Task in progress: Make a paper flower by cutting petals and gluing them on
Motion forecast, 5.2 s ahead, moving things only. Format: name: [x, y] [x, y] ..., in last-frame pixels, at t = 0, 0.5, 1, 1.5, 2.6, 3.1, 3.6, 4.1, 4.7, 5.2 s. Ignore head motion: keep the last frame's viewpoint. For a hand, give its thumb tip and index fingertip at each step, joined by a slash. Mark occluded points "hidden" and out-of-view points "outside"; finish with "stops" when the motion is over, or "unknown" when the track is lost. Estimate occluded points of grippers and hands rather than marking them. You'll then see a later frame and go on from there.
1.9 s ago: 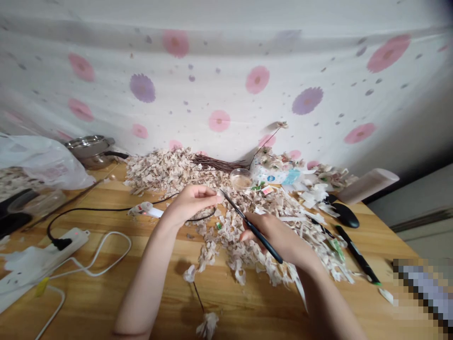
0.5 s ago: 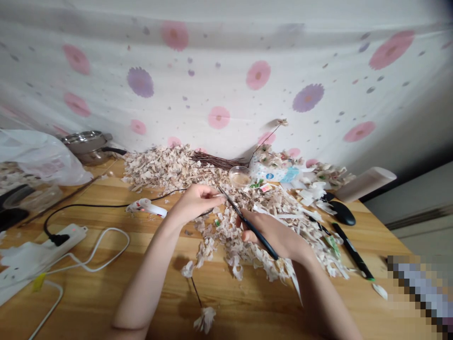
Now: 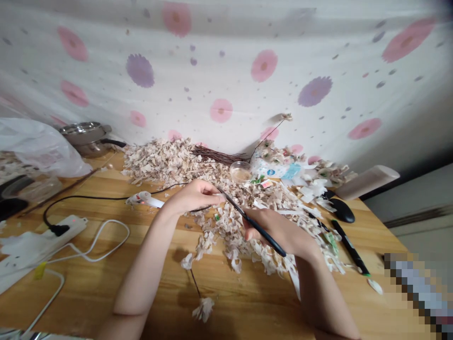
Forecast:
black-handled scissors: [248, 220] [252, 225] [253, 188] [259, 186] [245, 208] [243, 210] [242, 211] [246, 216] [249, 208] [242, 210]
small white paper petal: [220, 195] [218, 200] [233, 187] [240, 186] [227, 185] [228, 187] [227, 187] [226, 190] [229, 185] [229, 183]
left hand: [227, 200]/[222, 204] [226, 208]/[219, 211] [233, 188]/[234, 186] [240, 190]/[240, 189] [230, 187]/[225, 187] [231, 187]/[225, 187] [230, 187]/[225, 188] [230, 192]/[225, 195] [231, 184]/[225, 186] [232, 182]/[226, 184]
right hand: [243, 234]/[252, 234] [240, 237]/[261, 239] [239, 187]/[240, 198] [240, 189]/[243, 194] [248, 218]/[231, 221] [243, 223]/[234, 228] [241, 223]/[234, 228] [241, 227]/[246, 233] [251, 219]/[240, 221] [241, 221]/[234, 224]

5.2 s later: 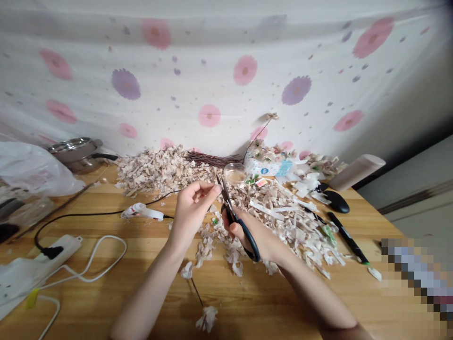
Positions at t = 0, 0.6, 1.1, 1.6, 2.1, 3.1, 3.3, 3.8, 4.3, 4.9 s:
black-handled scissors: [234, 213] [233, 212] [237, 205] [258, 192] [251, 195] [228, 218] [228, 217] [226, 216] [235, 206] [253, 190]
small white paper petal: [219, 188] [217, 188] [217, 185] [235, 192] [226, 190] [216, 185] [215, 185] [213, 183] [213, 183] [232, 193]
left hand: [221, 187]/[217, 189] [219, 187]/[216, 190] [219, 186]/[215, 188] [237, 194]/[234, 193] [229, 190]/[225, 191] [218, 185]/[213, 187] [216, 184]/[212, 186] [216, 184]/[212, 186] [220, 185]/[216, 183] [233, 195]/[232, 195]
right hand: [232, 226]/[229, 228] [228, 225]/[233, 230] [231, 209]/[232, 224] [232, 199]/[237, 199] [250, 199]/[230, 201] [227, 225]/[220, 232] [226, 225]/[222, 234] [225, 226]/[223, 233] [232, 210]/[226, 219] [236, 192]/[237, 196]

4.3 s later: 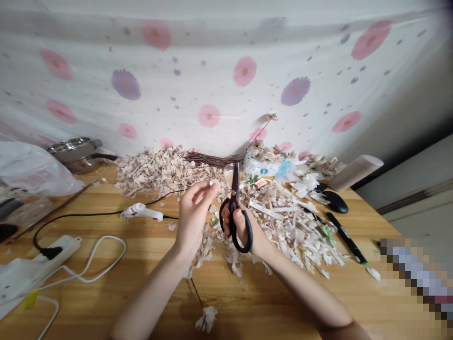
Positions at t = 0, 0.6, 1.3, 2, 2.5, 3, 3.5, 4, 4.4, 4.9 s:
black-handled scissors: [235, 206] [263, 189] [244, 202] [235, 211] [238, 210] [241, 213] [235, 213] [234, 213] [234, 212] [257, 239]
small white paper petal: [213, 183] [232, 193] [220, 187] [214, 185] [211, 184] [213, 185] [214, 186] [213, 184] [213, 184] [223, 195]
left hand: [220, 185]/[216, 183] [233, 195]/[232, 195] [222, 187]/[220, 192] [217, 186]/[213, 192] [214, 185]/[211, 191] [216, 184]/[213, 184] [217, 187]/[213, 187] [216, 187]/[213, 188] [215, 185]/[212, 186] [224, 199]/[224, 195]
right hand: [232, 210]/[225, 219] [236, 193]/[237, 196] [238, 219]/[219, 208] [234, 227]/[219, 225] [229, 227]/[228, 229] [232, 230]/[222, 225] [231, 230]/[223, 230] [229, 229]/[225, 231] [227, 225]/[228, 227] [256, 238]/[263, 245]

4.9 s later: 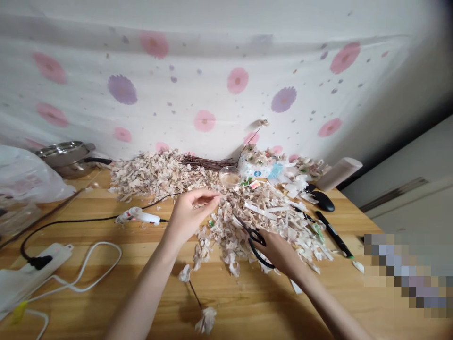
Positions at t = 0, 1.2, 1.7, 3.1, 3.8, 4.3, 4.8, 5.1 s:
black-handled scissors: [253, 238] [243, 246] stops
small white paper petal: [221, 196] [120, 191] [127, 181] [144, 183] [144, 183] [109, 183] [48, 194] [50, 192]
white hot glue gun: [139, 216] [136, 213] [186, 171] [175, 181] [172, 181] [164, 187] [121, 219] [122, 217]
left hand: [222, 200]/[221, 196] [114, 195]/[114, 192] [122, 181]/[125, 178] [141, 184]/[143, 182] [141, 185]/[142, 182] [102, 186]/[103, 183] [39, 202]/[28, 194] [43, 196]/[33, 189]
right hand: [252, 239]/[259, 245] [141, 214]/[143, 212] [193, 192]/[187, 187] [194, 203]/[196, 207] [195, 202]/[198, 206] [183, 200]/[187, 202] [134, 228]/[136, 224] [148, 229]/[146, 217]

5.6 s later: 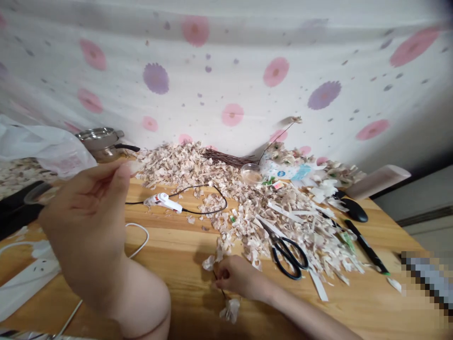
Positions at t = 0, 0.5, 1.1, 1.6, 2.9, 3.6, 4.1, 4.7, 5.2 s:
small white paper petal: [134, 167] [145, 179] [226, 206] [231, 200] [227, 195] [231, 194] [226, 191] [224, 193] [221, 187]
twig with paper flowers: [222, 291] [245, 255] [249, 216] [243, 210] [251, 202] [253, 190] [252, 194] [252, 193] [252, 210]
left hand: [129, 168]/[122, 159] [142, 182]/[131, 174] [215, 205]/[222, 204] [220, 201]/[230, 200] [221, 192]/[226, 191] [224, 192]/[228, 191] [220, 190]/[224, 189] [217, 192]/[221, 191] [214, 189]/[218, 187]
right hand: [218, 288]/[226, 290] [238, 263]/[245, 276] [246, 210]/[248, 227] [243, 208]/[249, 226] [247, 209]/[251, 223] [243, 201]/[253, 215] [246, 202]/[256, 220] [242, 204]/[252, 213] [249, 213]/[245, 212]

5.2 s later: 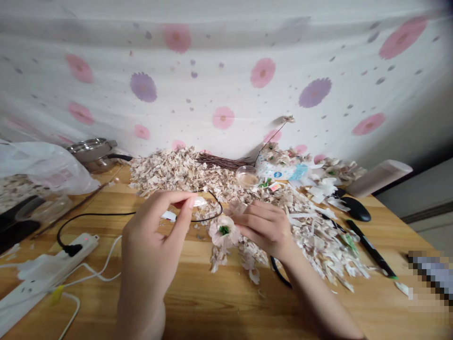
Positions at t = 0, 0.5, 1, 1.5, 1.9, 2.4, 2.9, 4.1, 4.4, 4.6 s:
small white paper petal: [200, 201] [207, 212] [214, 217] [215, 217] [212, 210] [217, 213] [212, 212] [221, 212] [222, 212] [224, 211]
twig with paper flowers: [225, 230] [226, 227] [227, 228] [228, 225] [227, 224] [228, 223] [228, 222] stops
left hand: [191, 204]/[196, 202] [197, 209]/[203, 210] [204, 213]/[212, 216] [210, 213]/[215, 216] [202, 208]/[205, 211] [207, 210]/[210, 215] [203, 210]/[205, 214] [218, 209]/[217, 217] stops
right hand: [233, 226]/[231, 224] [234, 224]/[233, 221] [235, 224]/[233, 220] [235, 221]/[235, 219] [238, 220]/[235, 219] [237, 219]/[235, 217] [237, 219]/[236, 217] [237, 216]/[235, 215] stops

